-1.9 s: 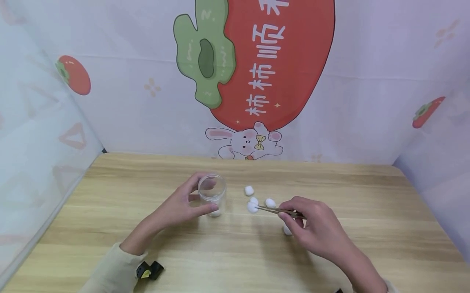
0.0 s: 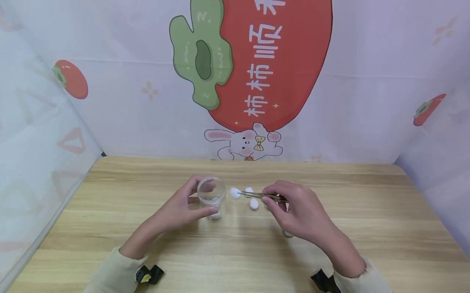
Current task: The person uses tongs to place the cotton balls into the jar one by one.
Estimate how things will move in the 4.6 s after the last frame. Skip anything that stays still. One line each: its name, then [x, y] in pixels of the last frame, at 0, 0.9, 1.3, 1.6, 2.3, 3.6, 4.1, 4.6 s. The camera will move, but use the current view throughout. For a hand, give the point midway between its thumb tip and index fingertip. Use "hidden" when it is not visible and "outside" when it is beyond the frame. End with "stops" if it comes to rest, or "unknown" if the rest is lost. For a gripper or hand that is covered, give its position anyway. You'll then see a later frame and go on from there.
metal tweezers: [262, 195] [251, 189] [249, 189] [249, 189] [246, 191] [246, 190] [252, 194] [258, 200]
white cotton ball: [235, 193] [224, 185] [222, 186] [221, 186] [218, 188] hidden hidden hidden
right hand: [263, 201] [251, 194] [249, 194] [248, 194] [245, 195] [246, 196] [252, 199] [259, 205]

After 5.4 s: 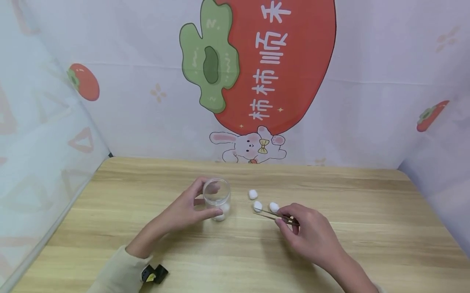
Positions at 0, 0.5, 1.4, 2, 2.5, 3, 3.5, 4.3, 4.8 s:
metal tweezers: [277, 216] [285, 222] [308, 231] [318, 240] [319, 242] [317, 240] [317, 239] [315, 235] [317, 233]
white cotton ball: [292, 235] [292, 235] [292, 235] [292, 235] [292, 235] [292, 232] [291, 231] [288, 226] [290, 224]
right hand: [278, 221] [287, 227] [309, 237] [319, 247] [319, 248] [317, 246] [316, 245] [315, 241] [318, 240]

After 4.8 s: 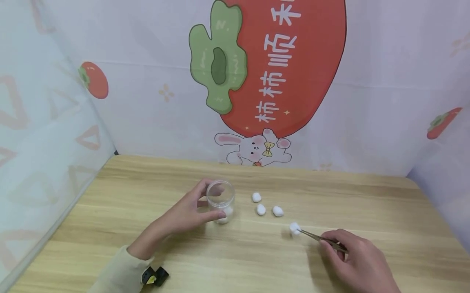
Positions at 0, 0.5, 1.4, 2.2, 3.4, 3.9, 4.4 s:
metal tweezers: [322, 239] [323, 239] [322, 238] [316, 227] [294, 213] [285, 204] [278, 198]
white cotton ball: [295, 229] [295, 227] [294, 226] [288, 217] [267, 205] [257, 196] [250, 190]
right hand: [323, 246] [325, 246] [322, 245] [316, 234] [294, 218] [286, 210] [278, 204]

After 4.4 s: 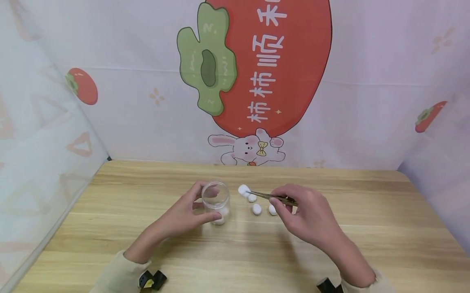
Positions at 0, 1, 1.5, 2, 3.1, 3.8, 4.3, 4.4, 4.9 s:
metal tweezers: [272, 197] [258, 193] [253, 193] [252, 194] [249, 197] [248, 196] [254, 196] [256, 197] [272, 205]
white cotton ball: [244, 190] [230, 188] [227, 189] [226, 190] [223, 193] hidden hidden hidden hidden
right hand: [272, 203] [258, 199] [255, 199] [252, 200] [250, 201] [249, 201] [256, 202] [257, 203] [272, 210]

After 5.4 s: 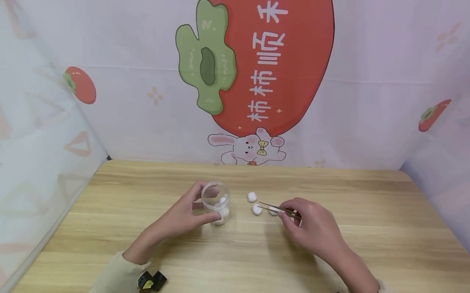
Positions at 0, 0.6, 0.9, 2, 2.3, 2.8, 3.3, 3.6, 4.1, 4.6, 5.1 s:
metal tweezers: [280, 209] [293, 210] [292, 212] [293, 215] [293, 215] [293, 215] [293, 212] [291, 211] [284, 203] [277, 199] [271, 196]
white cotton ball: [274, 211] [274, 211] [274, 211] [273, 210] [273, 210] [274, 210] [273, 208] [271, 207] [262, 199] [254, 194] [247, 190]
right hand: [280, 215] [294, 215] [294, 217] [295, 220] [295, 221] [296, 219] [296, 216] [293, 215] [286, 208] [279, 204] [272, 200]

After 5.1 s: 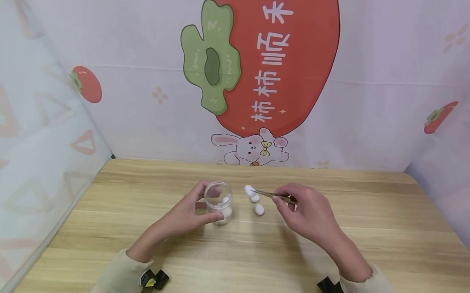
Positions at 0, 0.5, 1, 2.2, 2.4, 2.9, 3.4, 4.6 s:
metal tweezers: [274, 196] [267, 190] [260, 191] [253, 195] [253, 196] [251, 197] [251, 197] [256, 195]
white cotton ball: [250, 190] [242, 185] [233, 187] [227, 191] [226, 192] [226, 194] [226, 194] hidden
right hand: [275, 201] [269, 196] [260, 198] [253, 201] [252, 201] [252, 202] [252, 202] [257, 200]

